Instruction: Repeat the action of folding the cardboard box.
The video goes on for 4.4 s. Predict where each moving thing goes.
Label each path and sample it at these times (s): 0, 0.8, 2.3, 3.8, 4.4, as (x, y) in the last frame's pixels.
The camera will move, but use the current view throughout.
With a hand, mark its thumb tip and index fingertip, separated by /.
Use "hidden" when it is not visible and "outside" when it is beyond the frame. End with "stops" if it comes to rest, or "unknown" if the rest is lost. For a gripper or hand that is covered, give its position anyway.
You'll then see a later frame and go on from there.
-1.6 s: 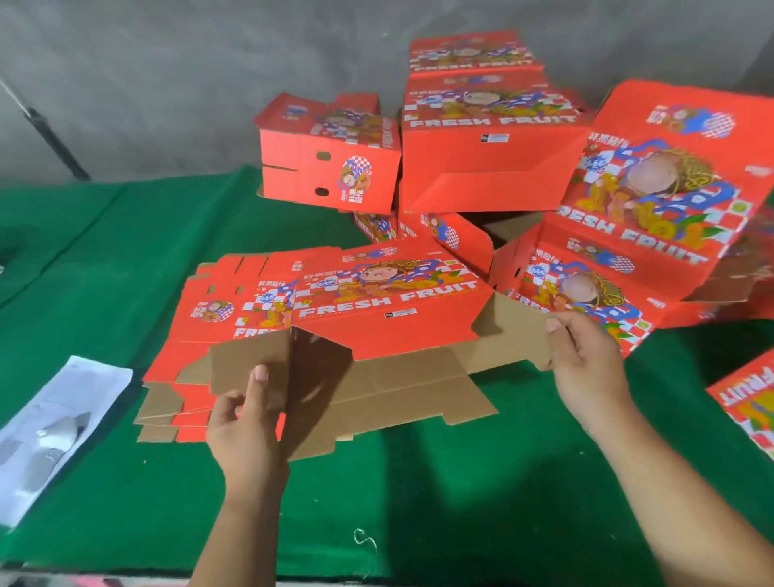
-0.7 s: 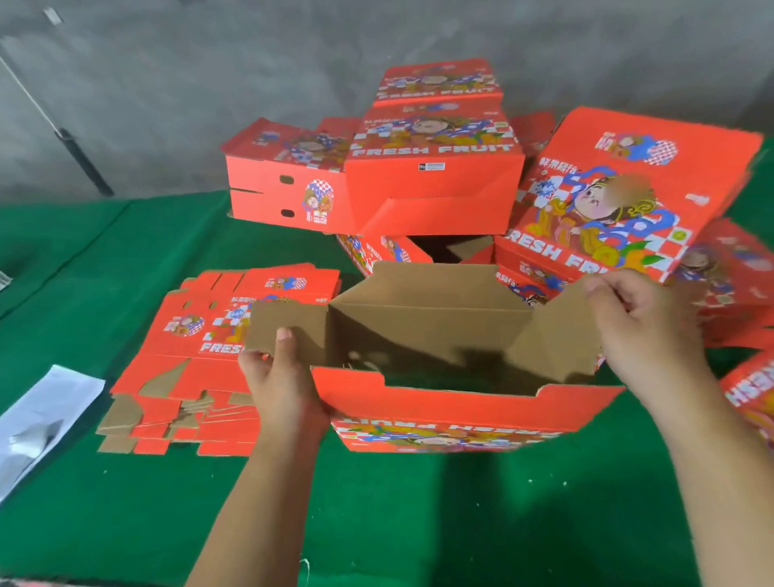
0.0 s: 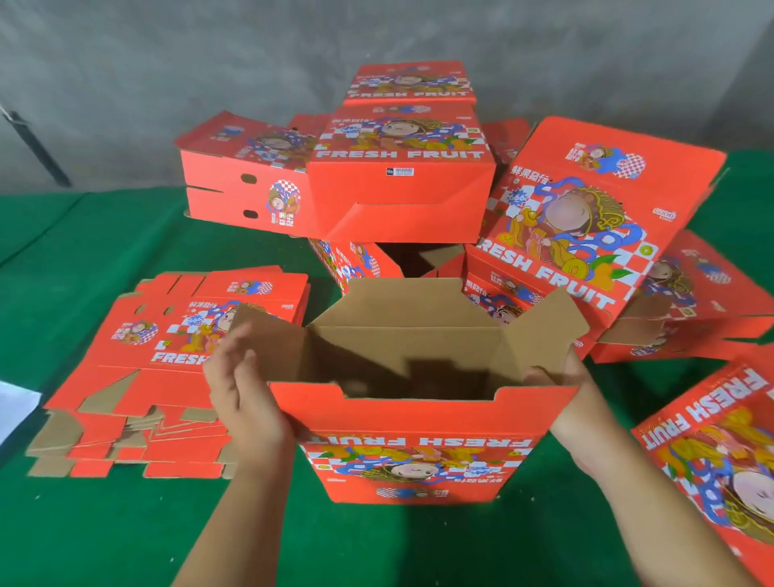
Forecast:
red Fresh Fruit cardboard box: (417, 399) (416, 399) (400, 414) (499, 244) (393, 96)
left hand: (247, 354)/(246, 327) (312, 375)/(331, 334) (324, 317)/(334, 336) (441, 331)/(376, 154) (399, 158)/(408, 147)
right hand: (516, 374)/(516, 343) (521, 355)/(524, 312) (473, 318)/(476, 317) (715, 89)/(721, 39) (534, 68)/(556, 49)

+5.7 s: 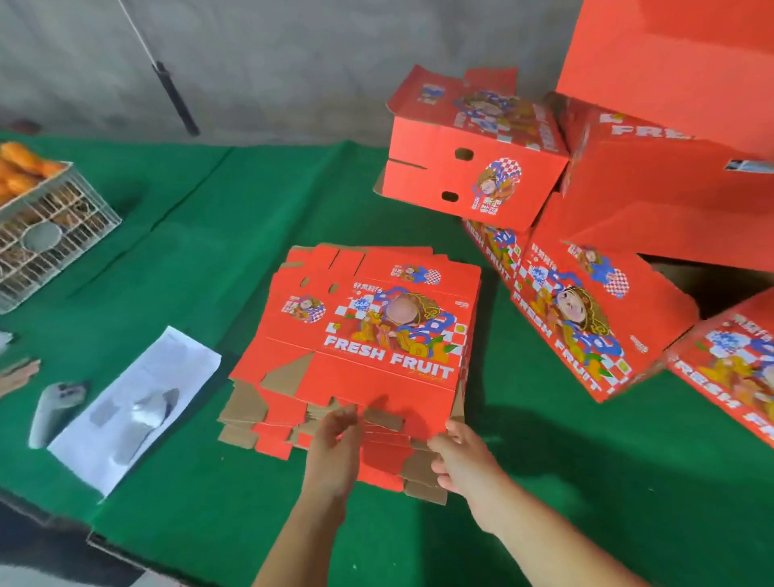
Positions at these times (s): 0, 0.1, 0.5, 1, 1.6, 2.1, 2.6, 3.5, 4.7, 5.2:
red Fresh Fruit cardboard box: (363, 333) (356, 322) (348, 315) (430, 369) (673, 526) outside (771, 502) outside (607, 452) (631, 458)
left hand: (360, 428)/(364, 418) (342, 398)/(337, 384) (343, 396)/(335, 361) (406, 440)/(395, 416) (657, 482)/(673, 484) outside/(771, 492) (585, 440)/(529, 387) (608, 509)/(603, 443) (515, 427)/(494, 470) (520, 414)/(542, 430)
right hand: (430, 441)/(431, 433) (425, 434)/(428, 425) (439, 408)/(434, 408) (563, 424)/(557, 421) (604, 581)/(609, 495) outside/(747, 488) outside outside (718, 363)/(715, 360) (767, 395)/(762, 428)

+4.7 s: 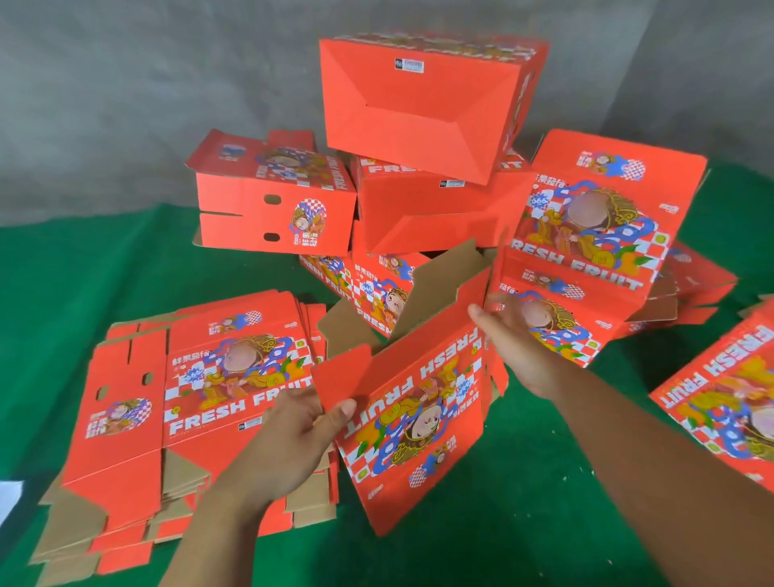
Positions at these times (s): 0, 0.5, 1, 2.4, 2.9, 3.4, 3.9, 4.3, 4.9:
red Fresh Fruit cardboard box: (411, 387) (420, 379) (476, 392) (472, 416) (478, 439) (538, 445) outside outside outside
left hand: (353, 401)/(343, 440) (348, 385)/(369, 393) (354, 374)/(297, 338) (365, 373)/(350, 337) (363, 370)/(361, 351) (387, 356)/(423, 379) (658, 406)/(544, 279) (715, 265)/(627, 153) (640, 300)/(655, 275)
right hand: (470, 309)/(473, 309) (490, 317)/(504, 342) (558, 368)/(570, 422) (509, 333)/(491, 321) (473, 364)/(486, 352) (606, 357)/(598, 340) outside outside (645, 263)/(689, 223)

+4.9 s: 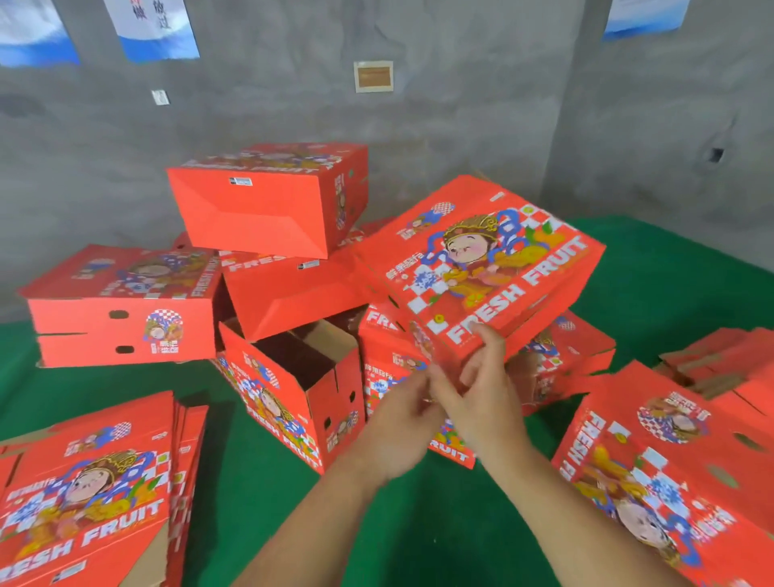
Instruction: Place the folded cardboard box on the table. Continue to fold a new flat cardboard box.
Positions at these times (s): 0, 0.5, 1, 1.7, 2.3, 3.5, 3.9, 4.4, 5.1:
red Fresh Fruit cardboard box: (478, 272) (476, 230) (498, 276) stops
red Fresh Fruit cardboard box: (79, 496) (79, 496) (79, 496) (79, 496) (80, 535) (186, 514) (205, 504) (237, 489) (310, 516)
left hand: (438, 405)/(452, 377) (435, 392)/(438, 362) (387, 397)/(400, 391) (135, 575)/(148, 562) outside outside outside (40, 553)/(33, 561) (99, 498)/(94, 485)
right hand: (432, 368)/(467, 325) (472, 313)/(496, 269) (395, 417)/(376, 380) outside/(155, 543) (134, 573)/(156, 565) (299, 497)/(285, 479) (334, 451)/(324, 436) (325, 421)/(318, 416) (347, 405)/(352, 374)

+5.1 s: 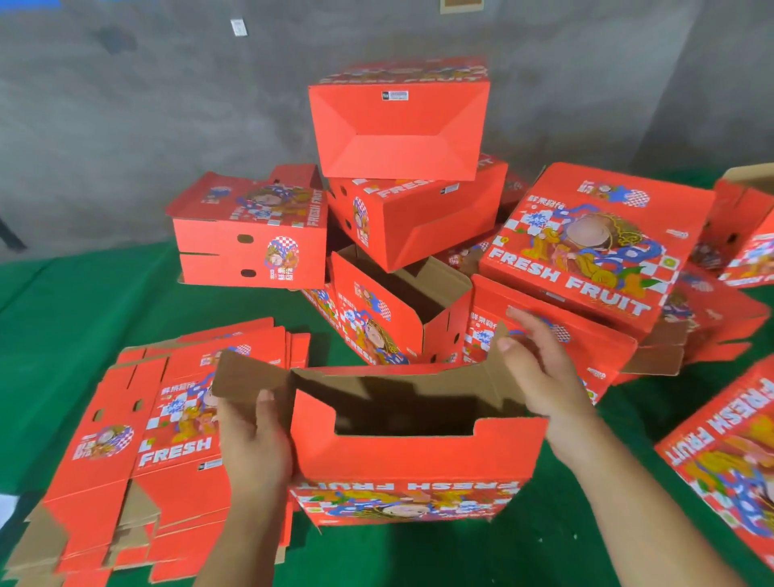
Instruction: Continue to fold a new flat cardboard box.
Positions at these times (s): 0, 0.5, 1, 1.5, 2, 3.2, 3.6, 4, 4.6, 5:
red Fresh Fruit cardboard box: (411, 442) (389, 420) (387, 420) (385, 421) (389, 419) (392, 406) (391, 406) (397, 418) (403, 429) (412, 474)
left hand: (262, 395)/(256, 384) (301, 385)/(253, 340) (343, 397)/(341, 389) (364, 399)/(326, 370) (318, 398)/(223, 395) (337, 381)/(297, 329) (340, 366)/(296, 330) (353, 380)/(307, 344) (311, 371)/(293, 355) (281, 416)/(326, 435)
right hand: (498, 338)/(505, 308) (432, 406)/(455, 344) (426, 399)/(419, 363) (423, 399)/(411, 376) (415, 387)/(435, 373) (451, 374)/(470, 312) (435, 354)/(436, 352) (402, 375)/(417, 318) (412, 375)/(430, 335) (450, 383)/(467, 380)

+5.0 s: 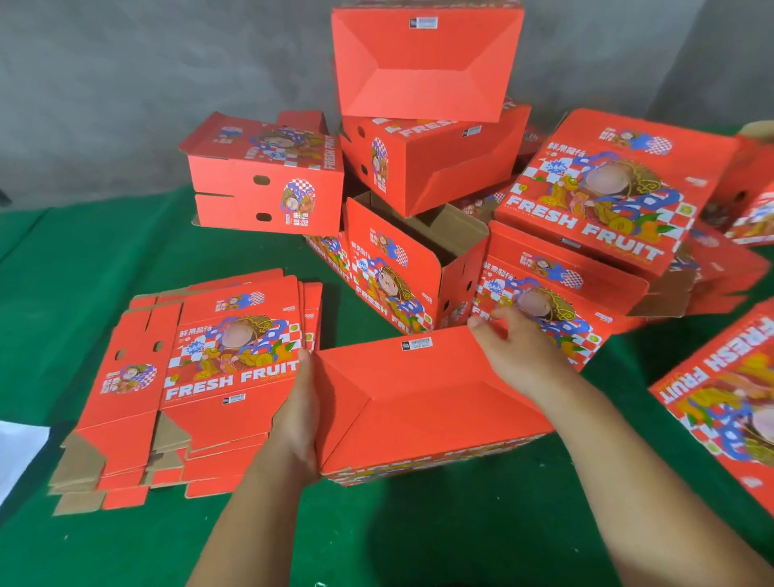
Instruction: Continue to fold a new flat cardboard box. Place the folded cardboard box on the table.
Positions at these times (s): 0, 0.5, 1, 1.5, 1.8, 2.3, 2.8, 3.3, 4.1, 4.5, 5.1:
red Fresh Fruit cardboard box: (429, 405) (453, 332) (530, 264) (655, 122) (651, 136) (647, 142) (647, 142) (614, 194) (673, 116) outside hidden
left hand: (311, 346)/(351, 367) (249, 244)/(307, 242) (469, 289)/(413, 199) (625, 158)/(616, 104) (627, 187)/(615, 170) (625, 210)/(619, 204) (519, 272)/(534, 262) (470, 310)/(482, 302) (605, 221)/(620, 208) (560, 249)/(572, 236) (416, 331)/(432, 317)
right hand: (473, 317)/(486, 317) (585, 197)/(584, 198) (626, 233)/(689, 190) (730, 143)/outside (663, 185)/(737, 120) (624, 233)/(665, 175) (518, 292)/(524, 251) (518, 330)/(530, 299) (633, 215)/(733, 164) (563, 264)/(570, 222) (421, 335)/(423, 286)

